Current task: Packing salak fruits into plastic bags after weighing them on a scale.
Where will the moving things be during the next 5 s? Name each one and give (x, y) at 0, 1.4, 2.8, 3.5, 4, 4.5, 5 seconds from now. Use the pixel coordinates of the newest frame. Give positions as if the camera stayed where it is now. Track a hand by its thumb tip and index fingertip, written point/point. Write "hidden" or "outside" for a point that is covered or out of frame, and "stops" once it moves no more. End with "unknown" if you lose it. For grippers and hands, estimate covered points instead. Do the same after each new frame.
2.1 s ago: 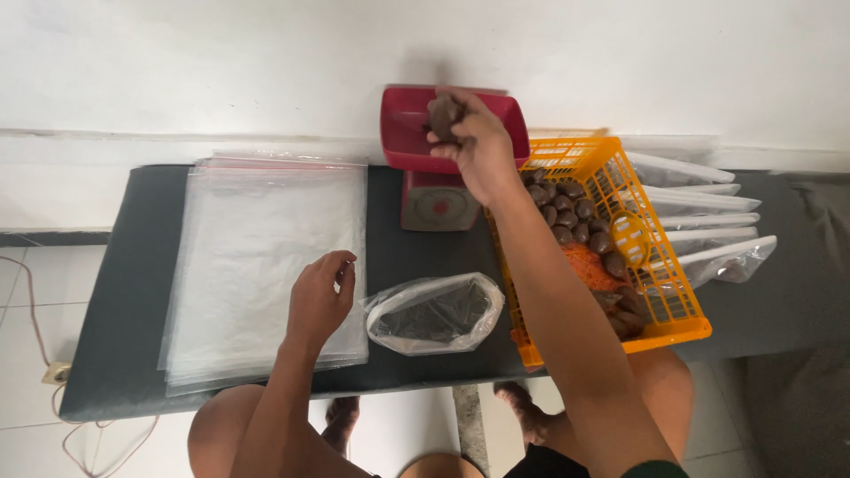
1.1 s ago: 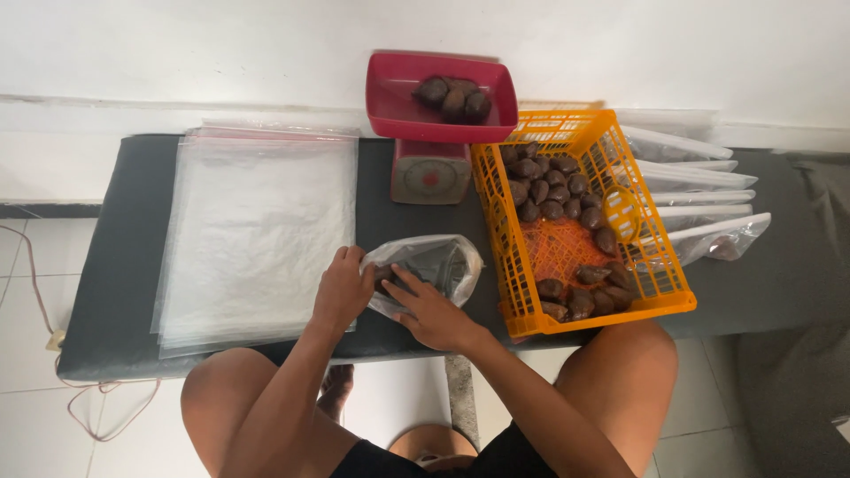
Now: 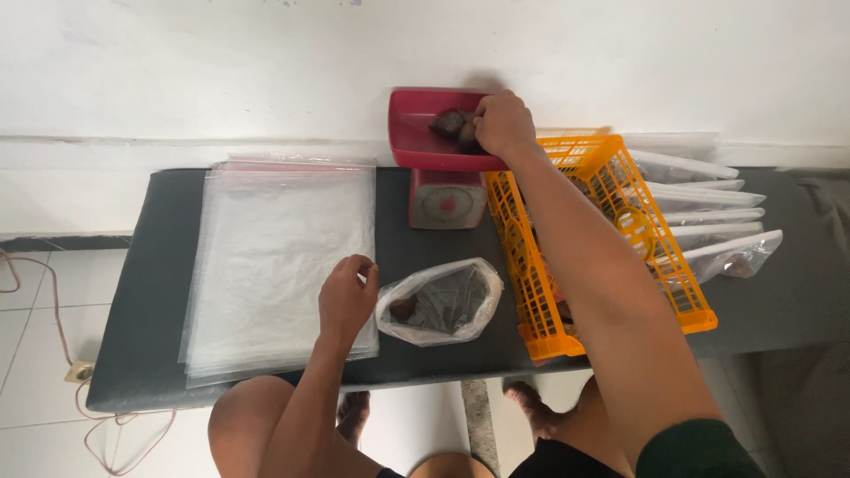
brown salak fruit: (467, 133) (467, 133) (500, 194) (442, 291) stops
brown salak fruit: (477, 119) (477, 119) (477, 119) (477, 119) (472, 118) (480, 108) (438, 289)
left hand: (375, 269)/(373, 267) (374, 278)/(380, 274) (377, 279)/(382, 275) (394, 300)/(390, 285) (386, 294)/(384, 282) (405, 290)/(390, 279) (396, 293)/(388, 287)
right hand: (478, 117)/(478, 113) (475, 216)/(473, 211) (509, 201)/(492, 173) (496, 203)/(484, 192) (479, 120)/(476, 111) (477, 116)/(495, 106) (446, 285)/(442, 275)

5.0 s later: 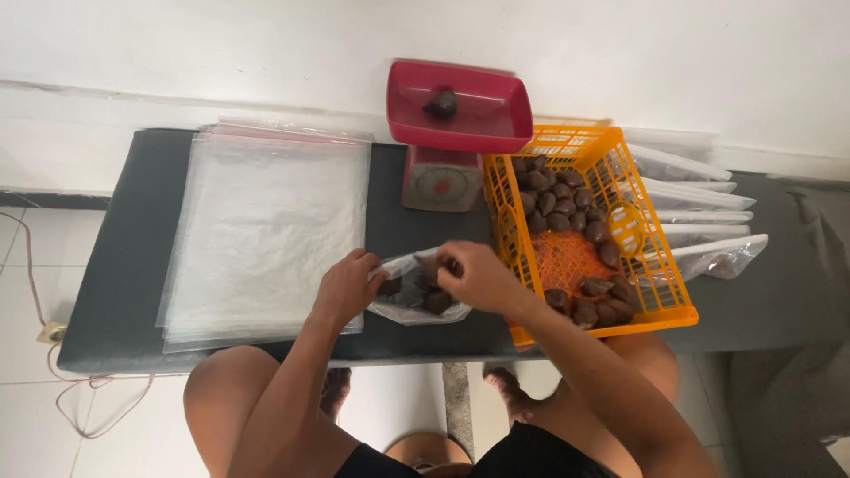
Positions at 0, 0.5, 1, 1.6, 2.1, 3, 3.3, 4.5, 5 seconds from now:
clear plastic zip bag: (418, 288) (430, 284) (430, 284) (429, 283) (427, 278) (429, 277) (428, 278) (400, 281) (409, 286)
brown salak fruit: (389, 285) (389, 285) (389, 285) (389, 285) (389, 285) (386, 280) (385, 280) hidden (365, 287)
brown salak fruit: (434, 276) (434, 276) (434, 276) (434, 276) (452, 273) (476, 269) (482, 270) hidden (451, 286)
brown salak fruit: (428, 275) (413, 297) (413, 297) (413, 297) (413, 297) (414, 295) (415, 294) hidden (395, 299)
dark brown salak fruit: (442, 104) (442, 104) (441, 105) (462, 83) (439, 284) (411, 275) (412, 274) hidden (389, 281)
left hand: (385, 276)/(378, 270) (378, 278)/(377, 278) (381, 276)/(380, 269) (377, 269)/(373, 272) (378, 269)/(370, 265) (376, 279)/(376, 278) (385, 282)/(382, 278) (322, 272)/(321, 273) (359, 289)/(357, 283)
right hand: (436, 271)/(433, 261) (466, 209)/(466, 201) (453, 108)/(452, 89) (445, 100)/(467, 69) (442, 301)/(441, 268) (481, 268)/(488, 260) (471, 277)/(469, 270) (484, 277)/(472, 272) (453, 293)/(458, 280)

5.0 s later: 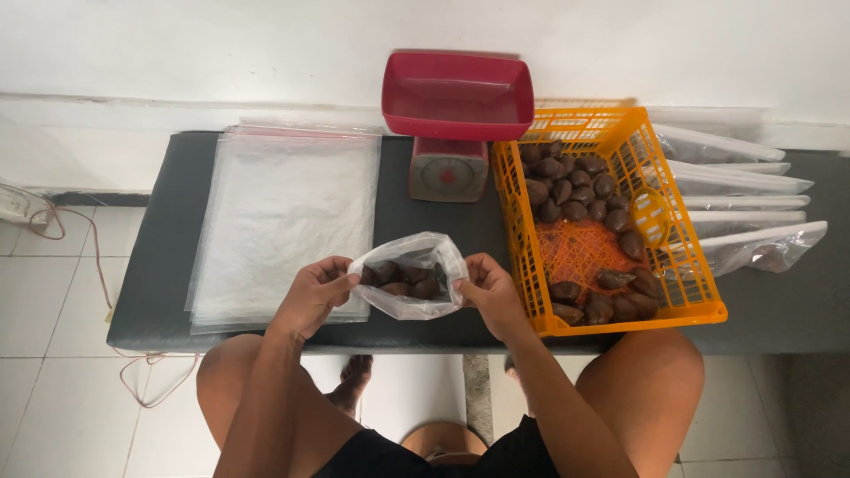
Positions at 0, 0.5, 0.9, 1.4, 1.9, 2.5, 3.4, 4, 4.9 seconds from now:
clear plastic zip bag: (408, 276) (404, 271) (405, 271) (408, 272) (407, 273) (415, 266) (420, 277) (437, 272) (435, 265)
left hand: (358, 278)/(357, 272) (306, 271)/(305, 260) (331, 261)/(325, 257) (348, 279)/(350, 270) (308, 270)/(312, 256) (335, 278)/(340, 264) (320, 273)/(325, 262) (367, 283)/(365, 274) (353, 258)/(353, 252)
right hand: (453, 284)/(458, 270) (502, 266)/(495, 256) (484, 272)/(485, 262) (468, 280)/(471, 269) (509, 265)/(505, 253) (495, 265)/(488, 261) (522, 264)/(515, 248) (512, 267)/(514, 258) (514, 257)/(516, 247)

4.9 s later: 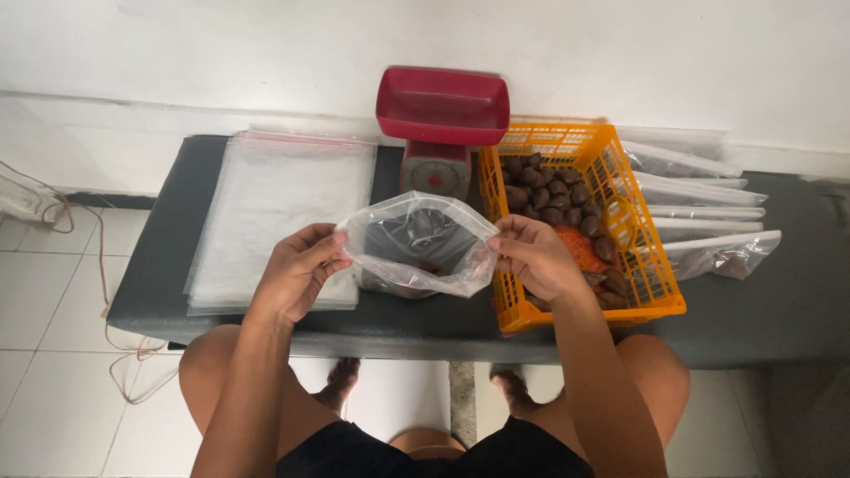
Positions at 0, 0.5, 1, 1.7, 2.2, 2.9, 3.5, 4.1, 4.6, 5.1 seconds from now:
clear plastic zip bag: (417, 247) (416, 243) (419, 246) (417, 229) (409, 230) (401, 211) (399, 215) (404, 202) (400, 203) (381, 219)
left hand: (343, 237)/(344, 234) (310, 221)/(315, 217) (342, 237)/(342, 229) (325, 210)/(326, 205) (289, 192)/(290, 192) (337, 200)/(331, 203) (338, 238)/(331, 238) (302, 208)/(296, 193) (259, 176)/(262, 181) (274, 206)/(275, 204)
right hand: (488, 241)/(491, 234) (527, 220)/(515, 212) (505, 222)/(508, 218) (515, 197)/(507, 199) (529, 186)/(523, 171) (513, 168)/(512, 167) (438, 142)/(450, 143) (498, 124)/(496, 129) (544, 130)/(521, 122) (469, 163)/(450, 165)

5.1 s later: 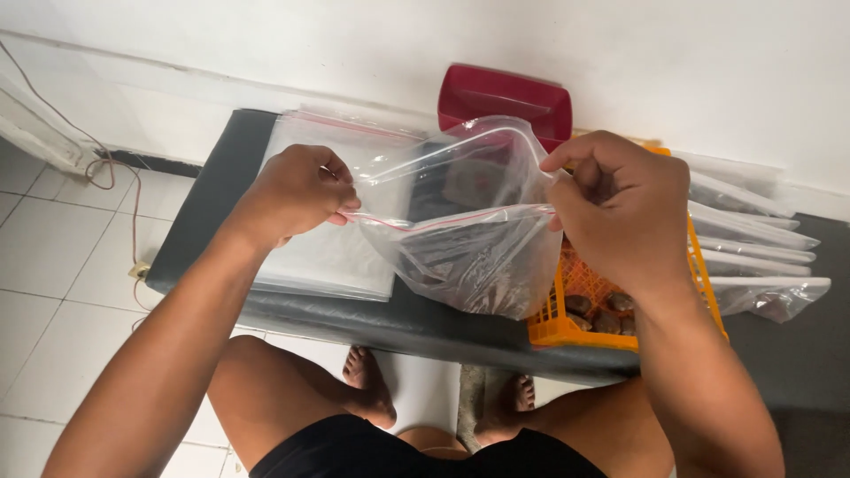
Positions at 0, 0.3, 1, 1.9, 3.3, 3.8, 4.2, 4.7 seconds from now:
clear plastic zip bag: (458, 223) (440, 204) (337, 101) (359, 223) (374, 238) (368, 231) stops
left hand: (346, 195)/(346, 193) (288, 167)/(293, 180) (219, 108)/(205, 109) (297, 320)/(292, 310) (327, 172)/(326, 169) (361, 198)/(342, 178) (364, 218)/(345, 197) (365, 223)/(346, 200)
right hand: (565, 180)/(547, 180) (557, 141)/(538, 138) (474, 64)/(459, 52) (444, 292)/(446, 284) (393, 167)/(389, 166) (361, 191)/(372, 171) (370, 214)/(378, 188) (366, 220)/(374, 194)

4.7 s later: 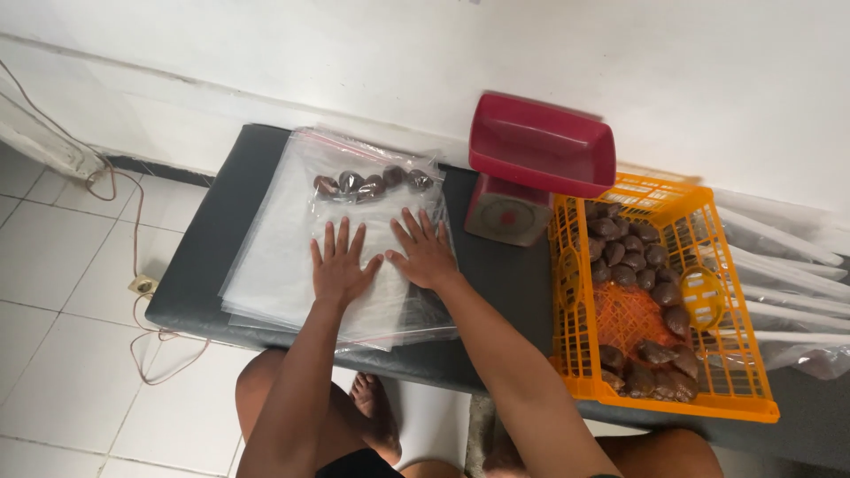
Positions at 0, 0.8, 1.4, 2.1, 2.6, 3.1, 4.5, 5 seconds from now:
left hand: (383, 255)/(363, 228) (371, 265)/(349, 226) (399, 360)/(390, 339) (375, 351)/(379, 342) (371, 341)/(375, 339) (372, 338)/(373, 336) (335, 330)/(329, 325) (343, 346)/(347, 334)
right hand: (384, 252)/(392, 222) (422, 363)/(434, 314) (456, 336)/(459, 316) (446, 341)/(442, 335) (448, 330)/(448, 333) (452, 334)/(450, 335) (446, 317)/(447, 310) (445, 333)/(439, 330)

